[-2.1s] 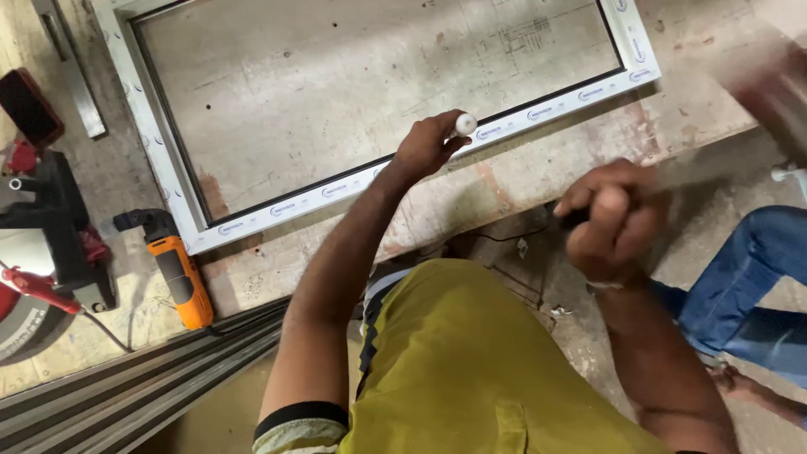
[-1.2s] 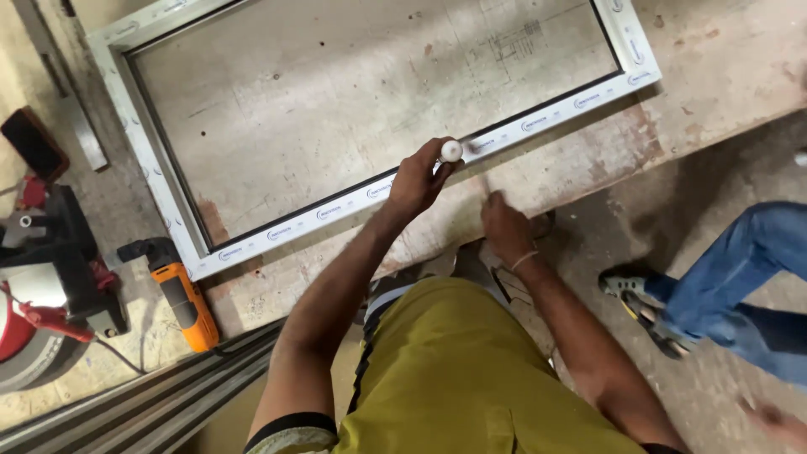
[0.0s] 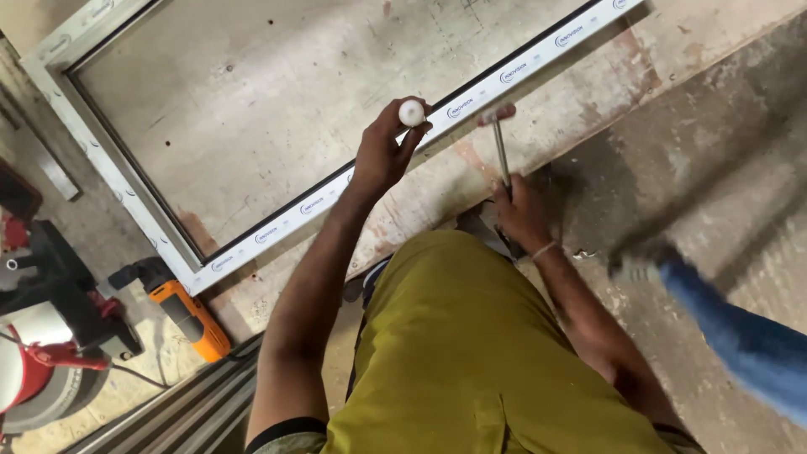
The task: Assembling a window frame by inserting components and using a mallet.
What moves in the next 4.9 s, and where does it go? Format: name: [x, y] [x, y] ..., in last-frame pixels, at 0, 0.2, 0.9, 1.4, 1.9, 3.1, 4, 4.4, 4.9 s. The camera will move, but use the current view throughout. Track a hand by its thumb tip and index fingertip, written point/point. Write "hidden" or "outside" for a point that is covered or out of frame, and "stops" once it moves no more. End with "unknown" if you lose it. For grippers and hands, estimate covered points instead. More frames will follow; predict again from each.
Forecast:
white-handled chisel: [411, 116] [414, 118] [414, 123] [423, 133] [421, 132] [428, 141] [424, 139] [409, 132] [420, 121]
red-tipped mallet: [503, 170] [514, 187] [512, 172] [474, 172] [480, 163] [478, 186] [491, 173] [474, 154] [491, 140]
left hand: [426, 126]/[423, 106] [424, 127]/[420, 108] [423, 133]/[417, 109] [432, 145]/[430, 120] [433, 144]/[432, 120] [438, 155]/[437, 135] [434, 154]/[433, 135] [425, 146]/[422, 125] [428, 134]/[421, 111]
right hand: [493, 182]/[502, 187] [500, 204]/[502, 197] [501, 188]/[507, 191] [487, 190]/[491, 196] [489, 197]/[504, 192] [492, 207]/[505, 202] [484, 198]/[494, 194] [479, 177]/[492, 179] [481, 167]/[497, 165]

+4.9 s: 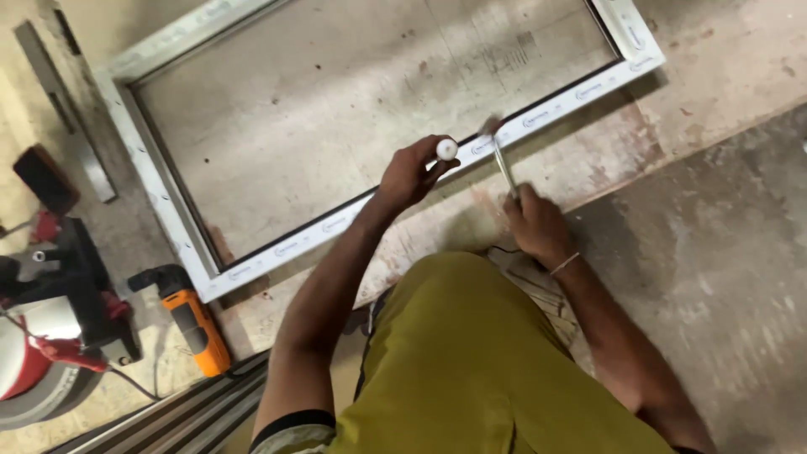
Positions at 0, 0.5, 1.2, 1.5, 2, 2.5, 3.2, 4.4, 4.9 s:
white-handled chisel: [445, 151] [422, 52] [359, 165] [365, 184] [404, 159] [399, 177] [405, 176] stops
red-tipped mallet: [507, 174] [507, 146] [506, 206] [512, 207] [497, 192] [495, 193] [485, 183] [559, 200] [519, 235]
left hand: [451, 164]/[447, 143] [445, 68]/[439, 41] [381, 146]/[376, 160] [388, 166]/[380, 177] [432, 160]/[416, 173] [422, 169]/[407, 187] [428, 170]/[414, 187] stops
right hand: [497, 198]/[511, 197] [495, 177]/[505, 185] [499, 228]/[504, 221] [502, 228]/[506, 228] [490, 215]/[495, 219] [489, 215]/[494, 220] [479, 206]/[485, 212] [492, 220]/[493, 217] [466, 231]/[473, 227]

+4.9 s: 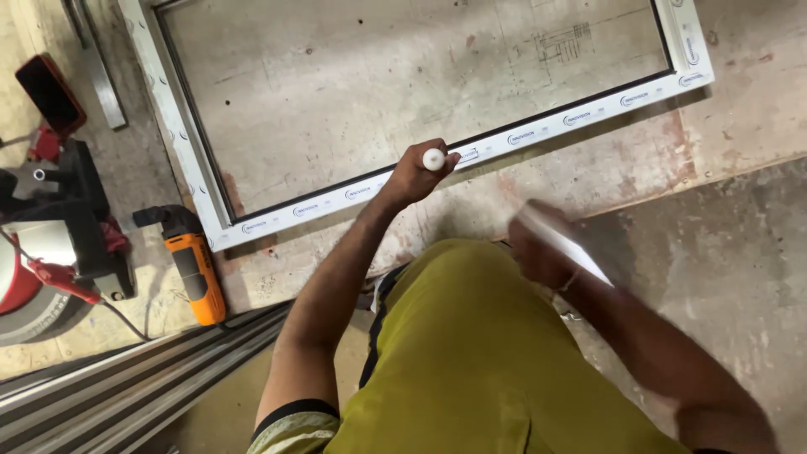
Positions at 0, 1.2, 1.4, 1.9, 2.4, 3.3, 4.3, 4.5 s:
white-handled chisel: [434, 160] [428, 161] [428, 195] [430, 151] [426, 142] [478, 105] [514, 118] [510, 125]
red-tipped mallet: [555, 240] [474, 200] [497, 193] [512, 218] [516, 182] [535, 194] [516, 209] [533, 204]
left hand: [459, 159]/[447, 167] [453, 154]/[440, 167] [451, 187]/[443, 185] [464, 153]/[448, 161] [456, 136]/[438, 149] [489, 108]/[491, 90] [543, 125]/[519, 125] [537, 130]/[514, 129]
right hand: [500, 226]/[507, 222] [481, 222]/[495, 218] [494, 219]/[502, 220] [509, 238]/[520, 237] [498, 202]/[501, 197] [522, 209]/[522, 206] [505, 227]/[514, 224] [518, 221]/[528, 211]

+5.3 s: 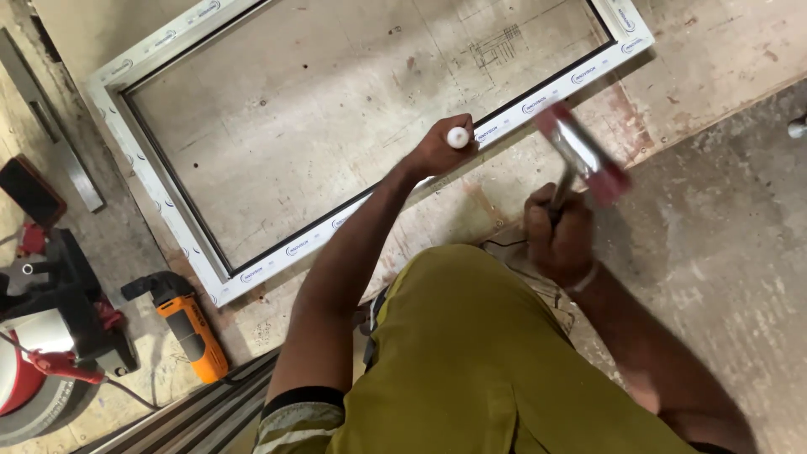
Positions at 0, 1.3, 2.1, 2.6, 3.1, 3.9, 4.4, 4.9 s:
white-handled chisel: [458, 139] [454, 141] [442, 135] [407, 62] [480, 190] [503, 193] [505, 166] [487, 149]
red-tipped mallet: [565, 187] [514, 174] [497, 164] [489, 185] [511, 181] stops
white window frame: [368, 116] [368, 116] [368, 116] [368, 116] [368, 116] [388, 94] [396, 78] [399, 77]
left hand: [478, 146]/[463, 142] [475, 156]/[466, 150] [449, 144]/[448, 128] [427, 80]/[427, 49] [463, 233]/[498, 210] [412, 156]/[404, 119] [407, 143]/[392, 103] [407, 146]/[386, 87]
right hand: [527, 204]/[527, 208] [506, 200]/[512, 201] [487, 189]/[495, 190] [481, 199]/[485, 204] [489, 179]/[474, 173] [512, 227]/[506, 190] [524, 201]/[515, 154] [511, 183]/[495, 141]

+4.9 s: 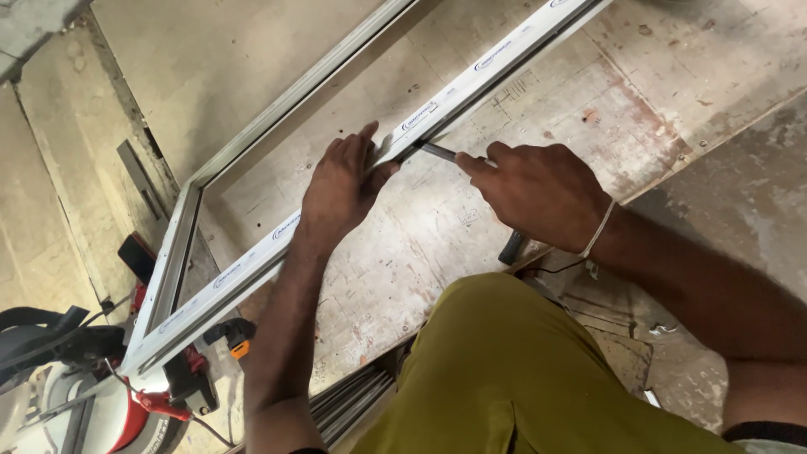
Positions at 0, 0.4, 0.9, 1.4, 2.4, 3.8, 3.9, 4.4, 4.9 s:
white-handled chisel: [464, 160] [446, 183] [438, 182] [437, 190] [493, 217] [483, 211] [489, 212] [490, 222] [490, 223]
white window frame: [378, 113] [371, 120] [372, 121] [370, 110] [408, 149] [403, 140] stops
small white plastic cut-out strip: hidden [407, 132] [420, 121] [416, 118] [463, 192] hidden hidden [462, 192] [466, 193]
left hand: [396, 168]/[372, 123] [405, 154]/[388, 136] [411, 139]/[405, 132] [407, 133]/[404, 125] [454, 206]/[453, 194] [435, 211]/[440, 204] [443, 217]/[439, 202] [450, 222]/[446, 206] [453, 221]/[450, 205]
right hand: [492, 187]/[471, 152] [458, 210]/[444, 176] [464, 200]/[443, 177] [444, 214]/[433, 184] [502, 238]/[495, 218] [491, 226]/[480, 214] [506, 235]/[491, 215] [492, 238]/[489, 219] [496, 242]/[491, 221]

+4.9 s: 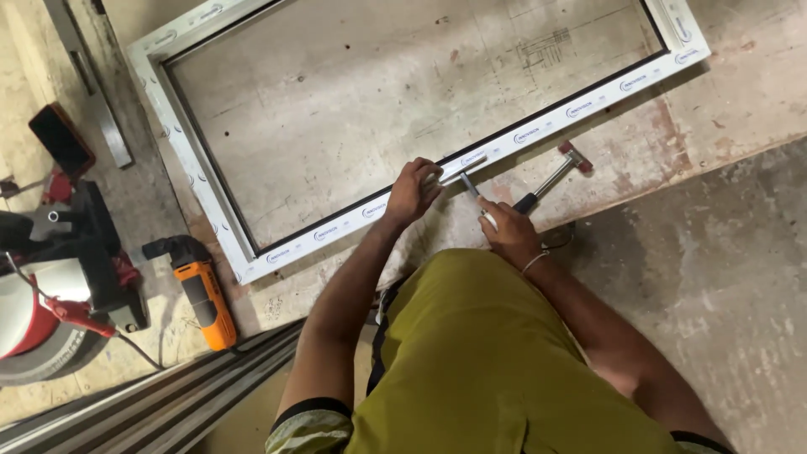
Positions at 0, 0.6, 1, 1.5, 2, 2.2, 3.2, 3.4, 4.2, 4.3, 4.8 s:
white-handled chisel: [479, 201] [480, 208] [456, 197] [536, 199] [626, 179] [649, 161] [616, 156] [616, 159] [379, 177] [384, 167] [417, 162]
small white plastic cut-out strip: [464, 164] [465, 161] [475, 87] hidden hidden hidden hidden [704, 283] hidden hidden hidden
left hand: [440, 190]/[440, 172] [441, 190]/[438, 170] [442, 187]/[435, 165] [440, 185]/[431, 165] [444, 168]/[440, 171] [442, 133]/[436, 136] [604, 184]/[611, 162] [497, 226]/[501, 216] [390, 168]/[390, 164] [396, 163]/[393, 156] [434, 169]/[423, 156]
right hand: [481, 221]/[480, 198] [472, 218]/[482, 202] [463, 193]/[458, 211] [530, 199]/[523, 208] [603, 183]/[618, 180] [608, 181]/[648, 171] [574, 185]/[591, 172] [596, 189]/[607, 179] [516, 209]/[528, 194] [507, 212]/[523, 191] [468, 199]/[481, 175]

